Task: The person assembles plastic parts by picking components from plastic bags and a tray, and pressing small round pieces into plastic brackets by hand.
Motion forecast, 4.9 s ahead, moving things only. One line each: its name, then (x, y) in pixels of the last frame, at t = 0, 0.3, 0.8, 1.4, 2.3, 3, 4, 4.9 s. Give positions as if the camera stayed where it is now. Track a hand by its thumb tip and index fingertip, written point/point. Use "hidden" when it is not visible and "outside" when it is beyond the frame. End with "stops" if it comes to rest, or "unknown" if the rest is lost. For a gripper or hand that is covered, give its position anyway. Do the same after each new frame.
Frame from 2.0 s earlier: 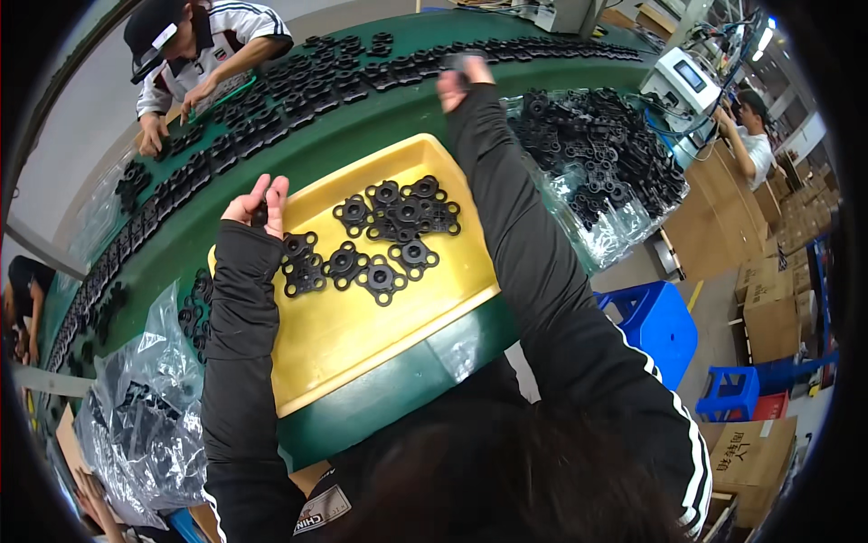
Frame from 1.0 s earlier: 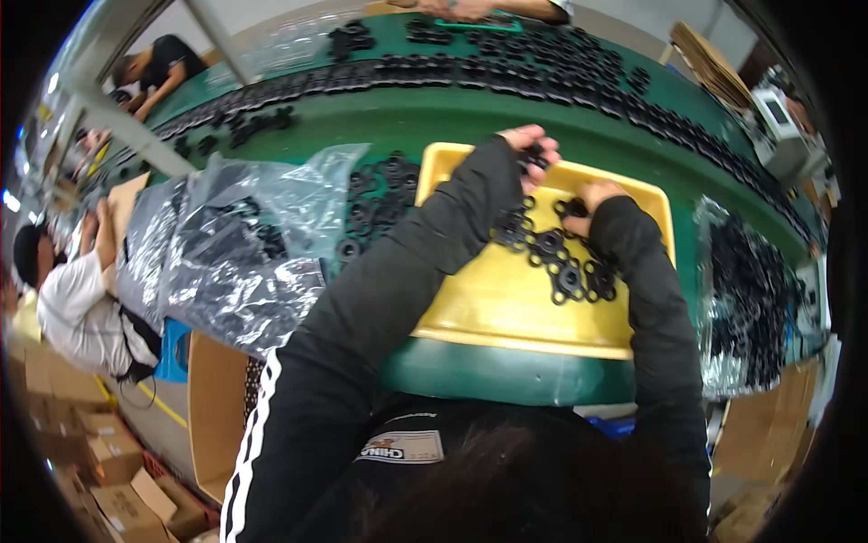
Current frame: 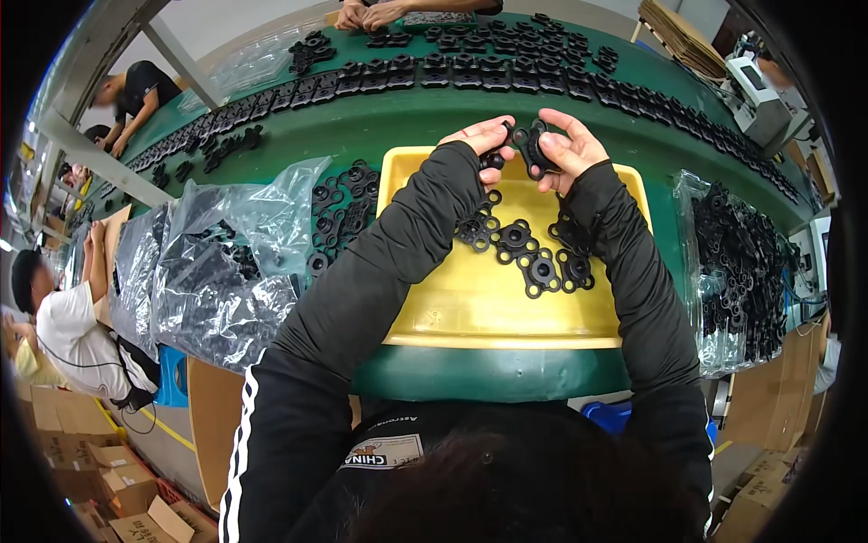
black plastic bracket: (537, 148) (533, 143) (535, 146) (556, 144) (529, 147) (536, 148) (575, 133) (532, 149)
left hand: (493, 129)/(507, 125) (518, 136)/(520, 129) (522, 136)/(521, 123) (492, 118)/(505, 126) (502, 136)/(508, 125) (520, 141)/(519, 126) (504, 136)/(508, 137) (509, 136)/(512, 128)
right hand: (547, 137)/(539, 123) (551, 137)/(535, 129) (550, 141)/(540, 131) (550, 134)/(552, 125) (540, 146)/(536, 135) (541, 142)/(545, 136) (576, 120)/(570, 121) (542, 144)/(535, 137)

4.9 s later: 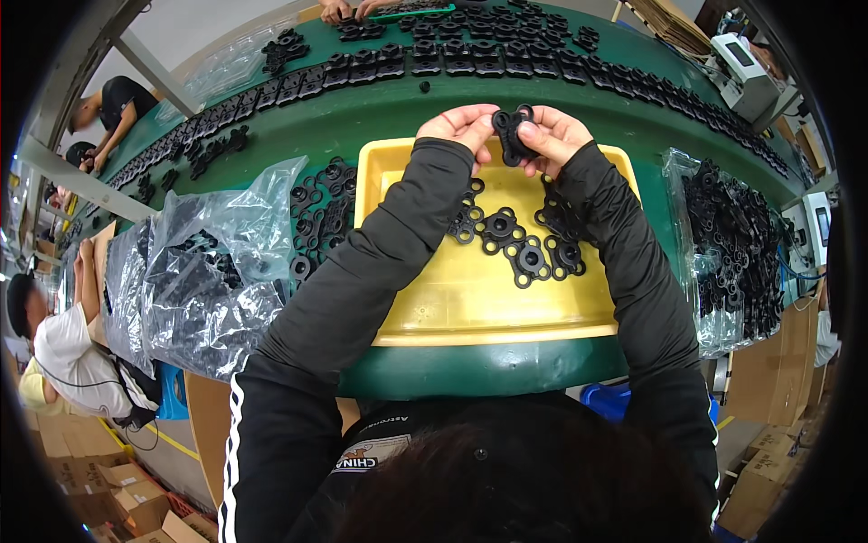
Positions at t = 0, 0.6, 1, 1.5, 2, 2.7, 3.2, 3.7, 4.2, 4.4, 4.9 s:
black plastic bracket: (511, 134) (516, 137) (510, 138) (553, 122) (579, 115) (523, 125) (537, 121) (702, 188) hidden hidden hidden
black plastic bracket: hidden hidden hidden (461, 190) (461, 190) (461, 190) (461, 190) (461, 190) (493, 169) (507, 160) (545, 136)
handful of small black round pieces: hidden hidden hidden hidden hidden hidden hidden (456, 128) (484, 132) (495, 134) (473, 145)
left hand: (486, 122)/(490, 114) (492, 122)/(490, 115) (494, 122)/(487, 110) (404, 85)/(394, 77) (468, 58)/(471, 53) (500, 108)/(503, 100) (517, 108)/(504, 97) (465, 118)/(459, 94) (477, 118)/(473, 102) (501, 134)/(503, 121) (478, 119)/(481, 109)
right hand: (522, 128)/(514, 122) (524, 130)/(516, 124) (512, 130)/(513, 123) (528, 100)/(523, 115) (558, 100)/(559, 98) (537, 121)/(526, 108) (544, 120)/(536, 98) (685, 193)/(706, 165) (463, 197)/(465, 172) (463, 224)/(463, 193) (543, 141)/(540, 112)

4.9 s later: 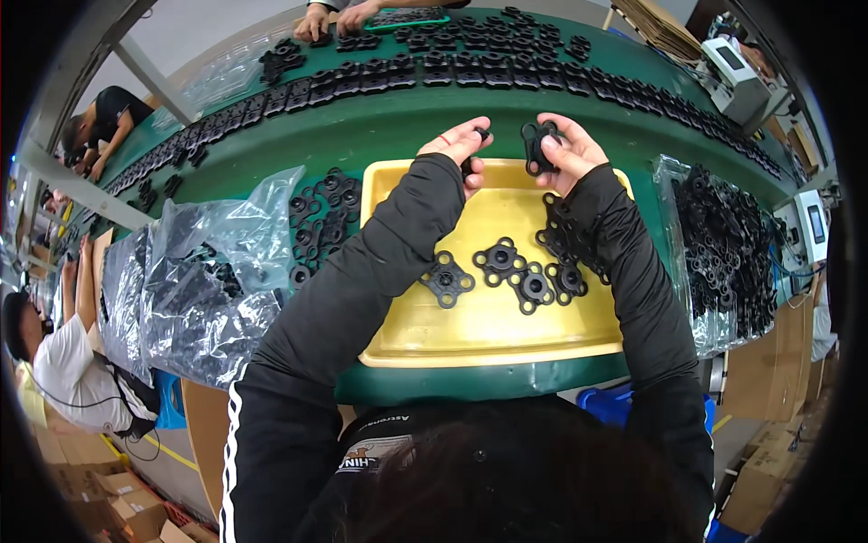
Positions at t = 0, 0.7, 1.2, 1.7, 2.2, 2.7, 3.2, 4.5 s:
black plastic bracket: (540, 147) (521, 161) (526, 158) (533, 156) (531, 156) (523, 163) (535, 165) (523, 161)
handful of small black round pieces: (471, 156) (475, 168) (478, 177) (467, 177) (473, 170) hidden hidden (491, 143)
left hand: (475, 132)/(479, 121) (498, 153)/(498, 143) (494, 145)/(487, 135) (477, 141)/(483, 143) (483, 145)/(489, 135) (497, 153)/(499, 143) (508, 157)/(506, 142) (485, 143)/(488, 135)
right hand: (539, 152)/(536, 124) (530, 156)/(520, 147) (533, 148)/(524, 146) (550, 143)/(533, 140) (543, 148)/(531, 138) (534, 157)/(520, 148) (540, 160)/(537, 149) (537, 156)/(525, 149)

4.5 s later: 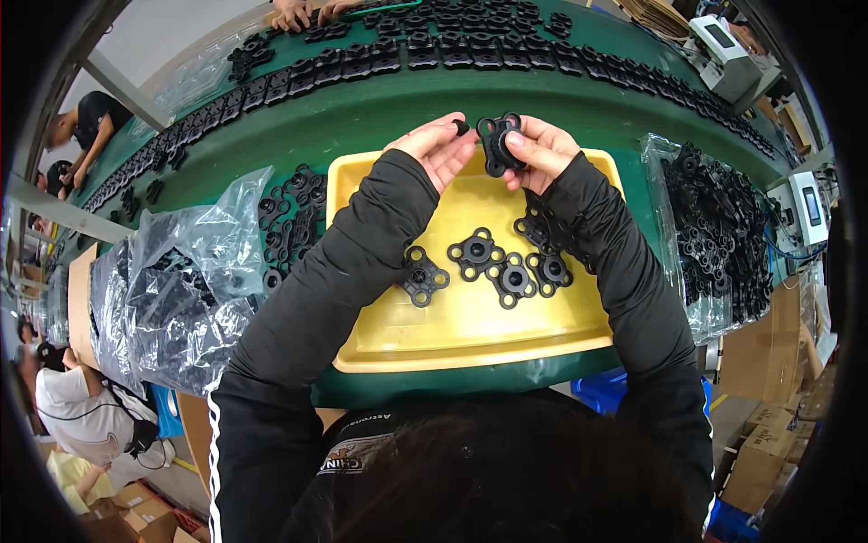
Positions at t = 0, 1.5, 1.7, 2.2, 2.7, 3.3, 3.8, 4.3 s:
black plastic bracket: (498, 144) (527, 122) (530, 120) (519, 132) (527, 126) (517, 140) stops
handful of small black round pieces: hidden hidden hidden hidden (182, 239) (205, 153) (452, 145) hidden
left hand: (452, 128)/(457, 119) (318, 260)/(329, 244) (192, 260)/(192, 256) (195, 228)/(189, 236) (176, 241)/(170, 231) (187, 127)/(203, 112) (454, 113)/(464, 109) (482, 125)/(482, 118)
right hand: (510, 139)/(498, 132) (536, 112)/(530, 115) (543, 104)/(534, 109) (527, 117)/(522, 120) (531, 114)/(526, 117) (521, 129)/(508, 117) (528, 123)/(514, 110) (526, 129)/(506, 115)

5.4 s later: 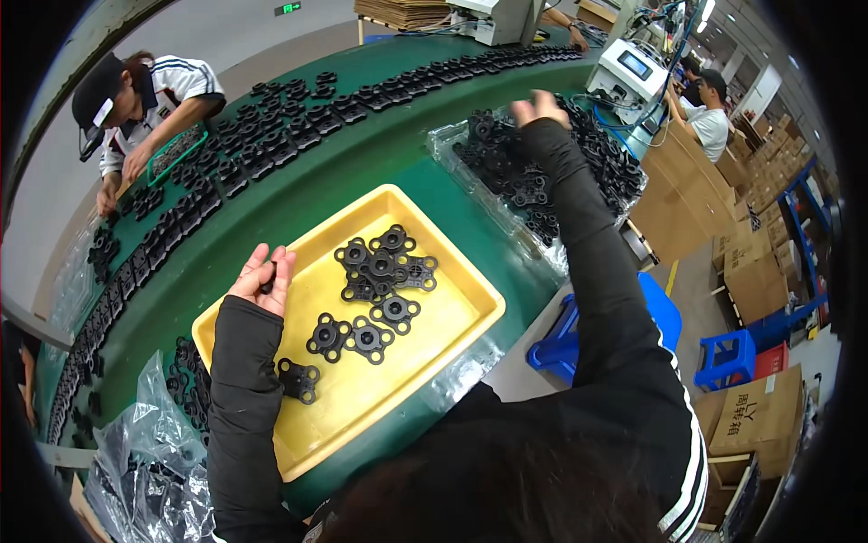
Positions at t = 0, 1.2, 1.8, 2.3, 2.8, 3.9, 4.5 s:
black plastic bracket: (297, 380) (297, 380) (287, 339) (286, 298) (288, 248) hidden (292, 202)
left hand: (261, 254)/(264, 245) (207, 257)/(211, 242) (210, 257)/(217, 244) (279, 274)/(285, 265) (259, 307)/(283, 307) (212, 235)/(253, 254) (308, 237)/(305, 235)
right hand: (513, 111)/(529, 105) (259, 317)/(262, 310) (293, 347)/(287, 333) (257, 269)/(251, 262) (276, 225)/(265, 243) (314, 166)/(301, 188) (311, 168)/(300, 186)

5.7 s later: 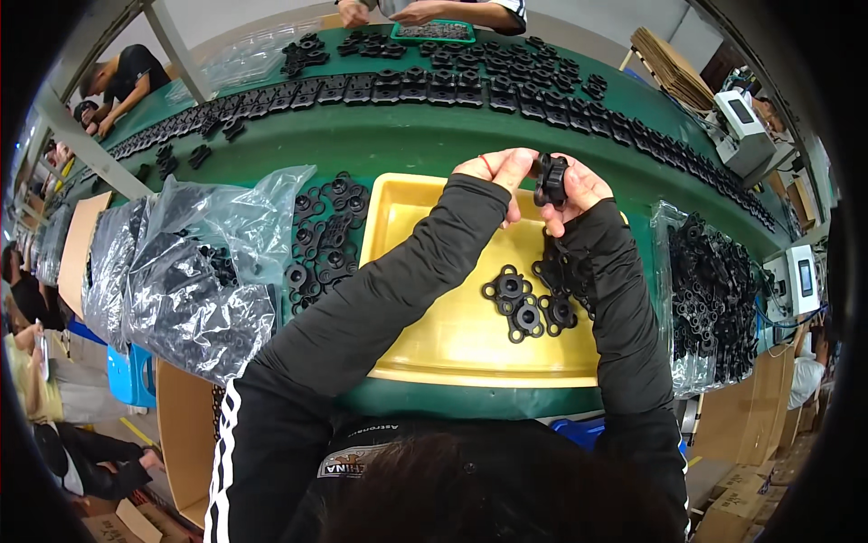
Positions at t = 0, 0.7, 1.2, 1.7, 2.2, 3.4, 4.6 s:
black plastic bracket: (551, 179) (540, 173) (549, 175) (538, 184) (543, 188) (571, 172) (558, 173)
left hand: (530, 169)/(527, 160) (509, 163)/(505, 160) (497, 167)/(497, 155) (497, 168)/(502, 152) (531, 174)/(533, 162) (517, 161)/(520, 150) (529, 173)/(524, 155)
right hand: (560, 177)/(547, 161) (550, 170)/(546, 166) (562, 165)/(551, 162) (552, 172)/(540, 158) (558, 178)/(543, 166) (581, 159)/(568, 151) (564, 178)/(563, 157)

